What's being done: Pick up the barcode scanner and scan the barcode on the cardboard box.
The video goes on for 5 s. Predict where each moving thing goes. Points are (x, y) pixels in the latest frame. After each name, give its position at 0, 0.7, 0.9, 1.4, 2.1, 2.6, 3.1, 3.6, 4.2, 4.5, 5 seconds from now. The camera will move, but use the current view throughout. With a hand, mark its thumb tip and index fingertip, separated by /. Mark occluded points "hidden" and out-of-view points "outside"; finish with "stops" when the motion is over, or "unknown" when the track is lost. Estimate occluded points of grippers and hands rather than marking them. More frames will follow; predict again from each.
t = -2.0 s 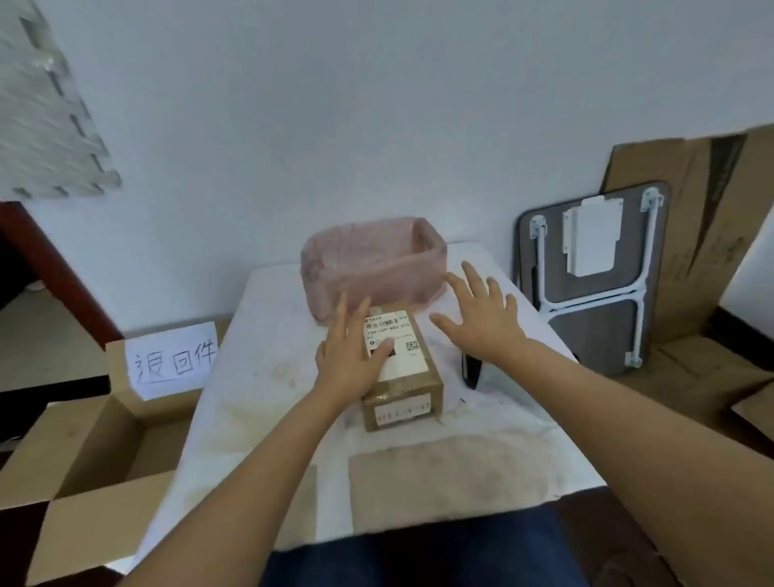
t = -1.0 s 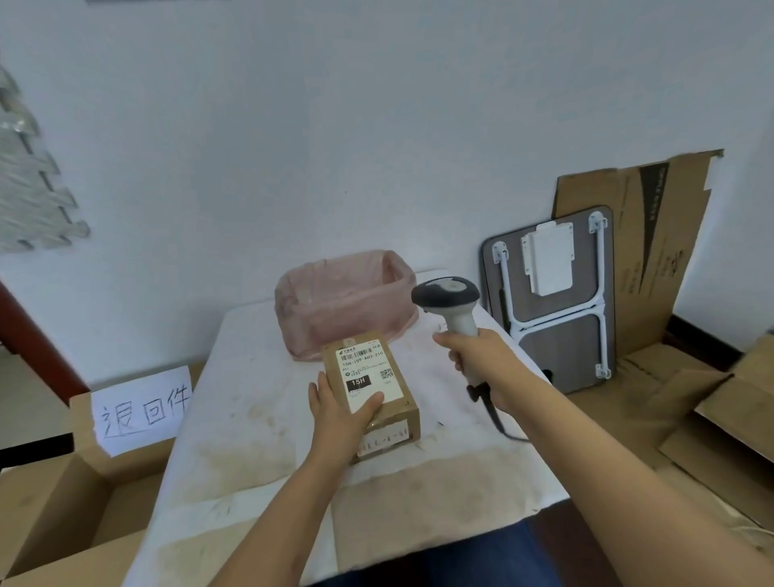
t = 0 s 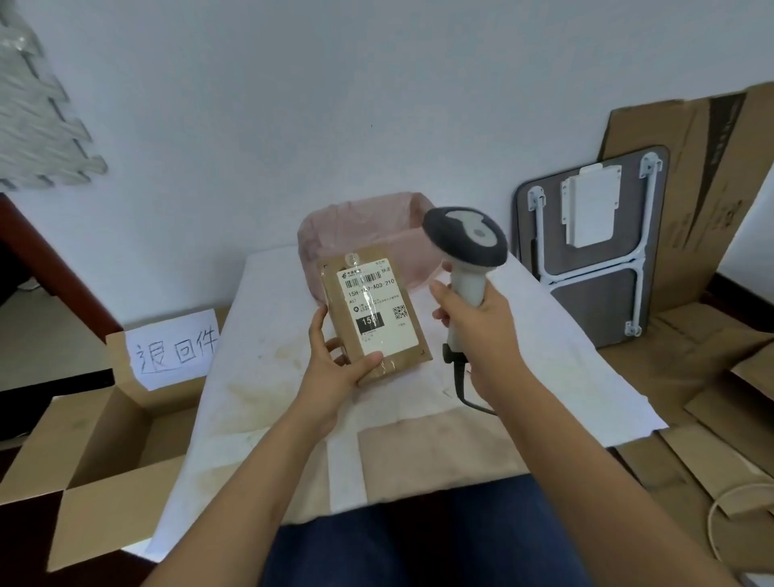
small cardboard parcel with shipping label: (375, 312) (385, 290) (383, 292) (382, 293) (381, 295) (381, 295) (382, 295) (382, 295) (386, 296) (386, 296) (393, 298)
handheld barcode scanner: (467, 274) (438, 343) (434, 341) (435, 336) (438, 334) (438, 335) (438, 335) (442, 327) (504, 337) (504, 345) (507, 344)
left hand: (382, 357)/(330, 304) (394, 339)/(346, 284) (394, 339)/(345, 284) (396, 339)/(347, 283) (397, 338)/(347, 284) (398, 337)/(346, 283) (398, 338)/(347, 284) (395, 339)/(346, 285) (394, 341)/(347, 286) (395, 340)/(346, 287) (398, 337)/(353, 283)
right hand: (434, 280)/(440, 280) (405, 339)/(407, 350) (406, 342)/(415, 354) (412, 349)/(422, 357) (417, 351)/(424, 359) (415, 347)/(424, 356) (414, 347)/(424, 354) (416, 338)/(427, 358) (501, 350)/(498, 331) (501, 357)/(497, 338) (490, 295)/(502, 290)

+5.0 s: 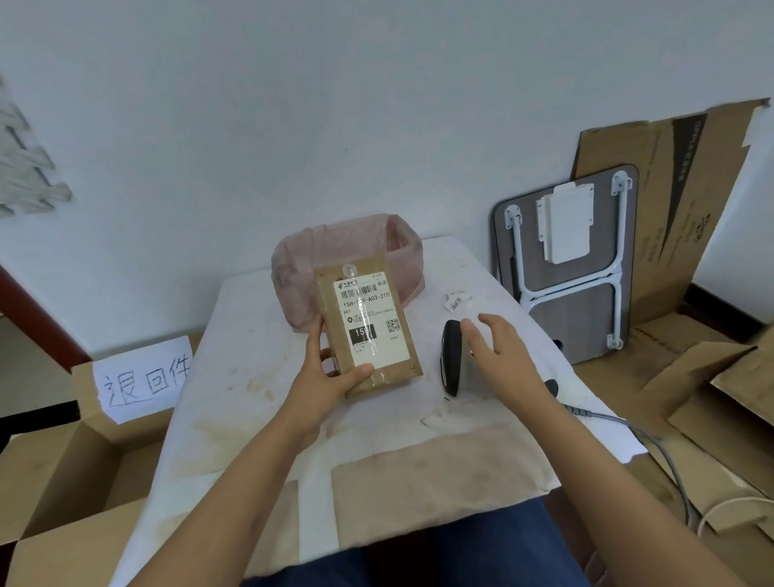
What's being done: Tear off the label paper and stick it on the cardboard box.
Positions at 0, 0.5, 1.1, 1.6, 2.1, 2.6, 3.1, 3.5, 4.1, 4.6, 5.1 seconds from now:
small cardboard parcel with shipping label: (368, 324) (388, 387) stops
small white handwritten sticker: (457, 303) (457, 303) (454, 301) (453, 298) (411, 289) (367, 332) (364, 339) (377, 345) (378, 347) (381, 348) (385, 350)
left hand: (372, 366)/(324, 310) (385, 403)/(346, 356) (386, 317)/(387, 294) (388, 308)/(394, 291) (394, 289)/(391, 275) (360, 331)/(364, 335) (355, 334)/(359, 340) (376, 351)/(378, 339) (378, 357)/(383, 341) (378, 359)/(383, 345) (386, 360)/(391, 348)
right hand: (464, 321)/(478, 313) (460, 334)/(454, 332) (469, 299)/(453, 295) (464, 297)/(461, 295) (424, 286)/(419, 281) (398, 328)/(384, 335) (385, 346)/(378, 348) (391, 345)/(381, 348) (391, 350)/(382, 348) (391, 354)/(384, 352) (396, 357)/(388, 356)

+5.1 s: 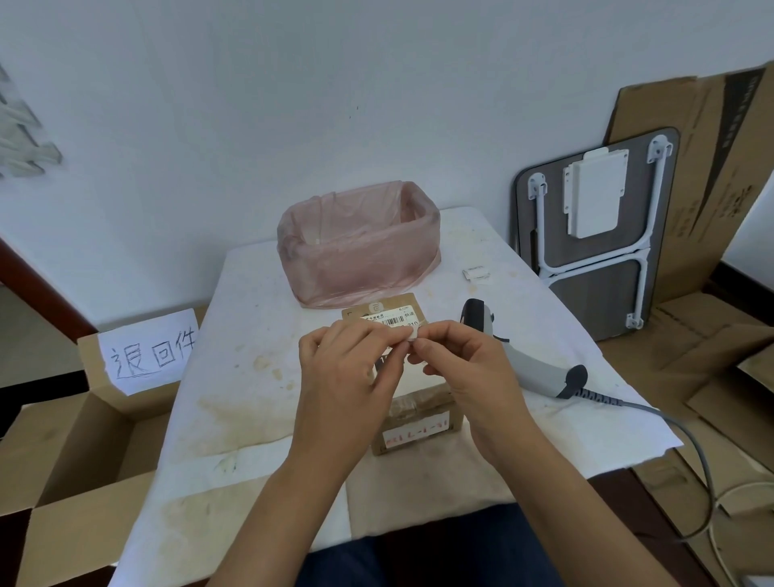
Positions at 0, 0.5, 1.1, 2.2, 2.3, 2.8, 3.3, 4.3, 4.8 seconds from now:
small white handwritten sticker: (405, 335) (406, 337) (401, 343) (400, 329) (394, 326) (318, 305) (302, 289) (370, 306) (413, 328)
white sticker backing paper: hidden hidden hidden (410, 329) (414, 328) (393, 245) hidden hidden hidden
left hand: (405, 345)/(410, 331) (409, 343)/(414, 336) (410, 340)/(414, 344) (391, 323)/(403, 328) (381, 320)/(397, 330) (311, 304)/(324, 304) (291, 285)/(301, 286) (367, 303)/(370, 309) (411, 329)/(409, 327)
right hand: (415, 342)/(406, 340) (416, 343)/(407, 342) (410, 341)/(405, 343) (416, 336)/(413, 343) (424, 337)/(422, 343) (407, 249)/(414, 243) (374, 209)/(363, 218) (385, 280)/(386, 284) (422, 317)/(424, 306)

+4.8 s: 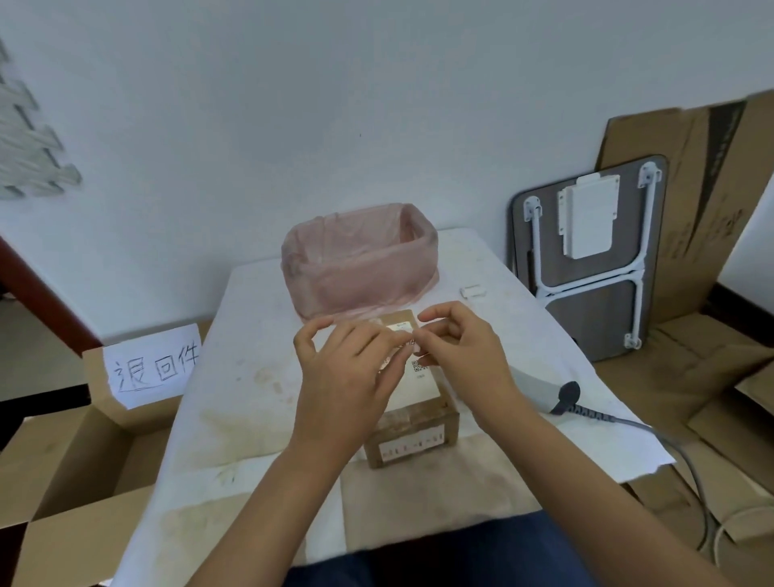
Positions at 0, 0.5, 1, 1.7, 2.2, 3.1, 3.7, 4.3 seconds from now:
small white handwritten sticker: (409, 343) (403, 352) (394, 348) (394, 350) stops
left hand: (406, 343)/(405, 341) (393, 353)/(388, 344) (383, 341)/(374, 336) (383, 340)/(374, 330) (384, 342)/(375, 330) (385, 347)/(383, 331) (380, 354)/(393, 344) (365, 382)/(380, 365)
right hand: (418, 332)/(420, 322) (413, 340)/(418, 326) (406, 345)/(402, 319) (409, 351)/(405, 325) (406, 355)/(409, 330) (409, 354)/(401, 343) stops

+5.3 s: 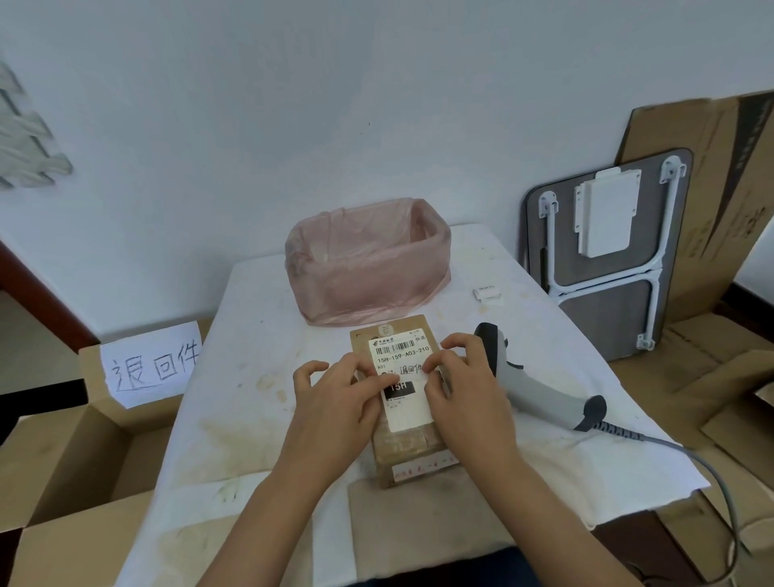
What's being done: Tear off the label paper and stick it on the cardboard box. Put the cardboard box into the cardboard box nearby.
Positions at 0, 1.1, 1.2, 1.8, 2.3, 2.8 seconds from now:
small cardboard parcel with shipping label: (405, 399) (379, 387) (370, 394) (230, 381) (80, 409) (165, 440)
left hand: (373, 389)/(395, 378) (370, 413)/(317, 336) (363, 425)/(303, 340) (230, 412)/(159, 346) (80, 425)/(30, 406) (162, 448)/(142, 435)
right hand: (435, 372)/(429, 372) (396, 355)/(425, 333) (372, 359)/(419, 331) (291, 296)/(291, 321) (133, 352)/(147, 350) (151, 342)/(147, 342)

